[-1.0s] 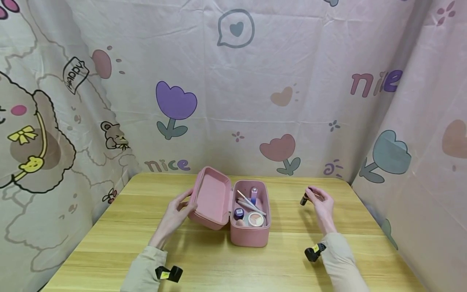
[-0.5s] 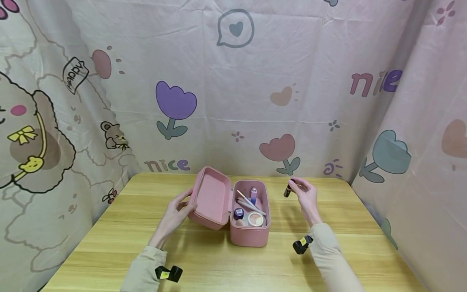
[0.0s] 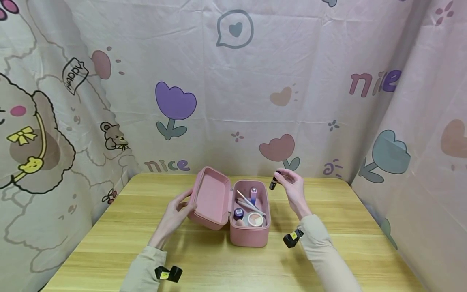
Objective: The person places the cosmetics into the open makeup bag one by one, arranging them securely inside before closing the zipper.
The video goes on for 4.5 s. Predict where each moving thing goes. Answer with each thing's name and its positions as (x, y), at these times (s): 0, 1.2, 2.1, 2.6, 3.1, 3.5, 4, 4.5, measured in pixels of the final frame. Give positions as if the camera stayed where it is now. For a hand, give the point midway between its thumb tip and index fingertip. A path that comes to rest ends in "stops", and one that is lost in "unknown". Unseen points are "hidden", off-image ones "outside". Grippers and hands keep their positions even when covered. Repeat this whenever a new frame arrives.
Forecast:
black lipstick tube: (274, 182) (262, 195) (261, 201) stops
right hand: (272, 173) (256, 185) (253, 195) (254, 197) (259, 189) (272, 194) (269, 203) (266, 207)

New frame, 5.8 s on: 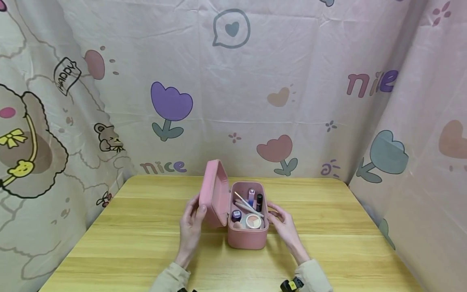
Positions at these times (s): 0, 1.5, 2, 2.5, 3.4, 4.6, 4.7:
left hand: (197, 202) (219, 211) (221, 214) (223, 214) (222, 215) (221, 219) (221, 220)
right hand: (264, 211) (264, 211) (266, 206) (264, 206) (263, 207) (255, 216) unknown

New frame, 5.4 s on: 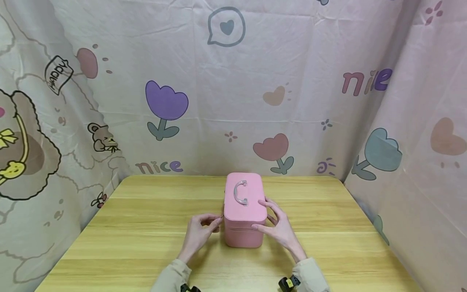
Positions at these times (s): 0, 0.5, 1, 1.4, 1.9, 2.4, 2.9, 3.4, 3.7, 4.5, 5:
left hand: (216, 223) (216, 226) (218, 235) (222, 239) (230, 242) (238, 243) (245, 243) (244, 242) (242, 242) (228, 214) (226, 206)

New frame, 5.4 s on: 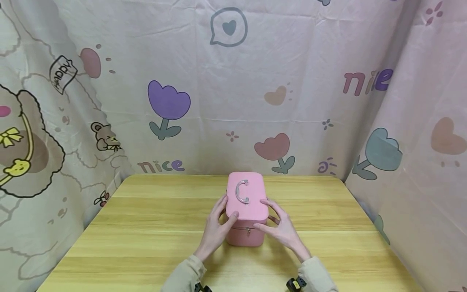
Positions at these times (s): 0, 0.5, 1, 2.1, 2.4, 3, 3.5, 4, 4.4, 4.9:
right hand: (254, 214) (262, 224) (248, 241) (248, 243) (248, 244) (245, 242) (255, 240) (267, 234) (267, 233) (262, 235)

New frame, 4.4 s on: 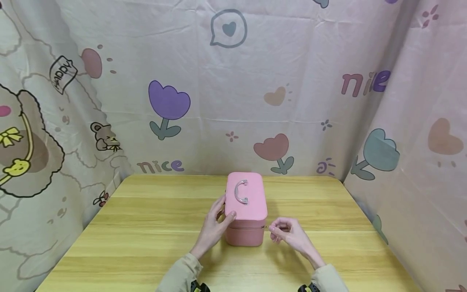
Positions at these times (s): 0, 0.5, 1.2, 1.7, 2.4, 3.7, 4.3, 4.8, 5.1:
left hand: (226, 205) (223, 204) (216, 202) stops
right hand: (266, 233) (262, 235) (249, 238) (239, 237) (235, 237) (254, 228) (253, 227) (252, 228) (247, 229)

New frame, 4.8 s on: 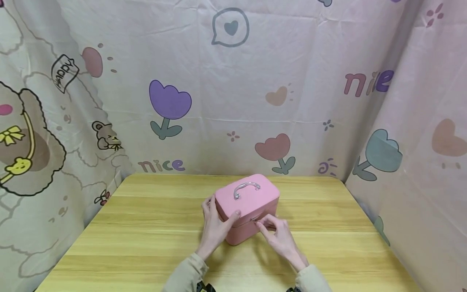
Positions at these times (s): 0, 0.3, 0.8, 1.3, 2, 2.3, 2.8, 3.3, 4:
right hand: (252, 228) (248, 229) (241, 232) (244, 230) (247, 230) (252, 229) (262, 229) (275, 228) (278, 224)

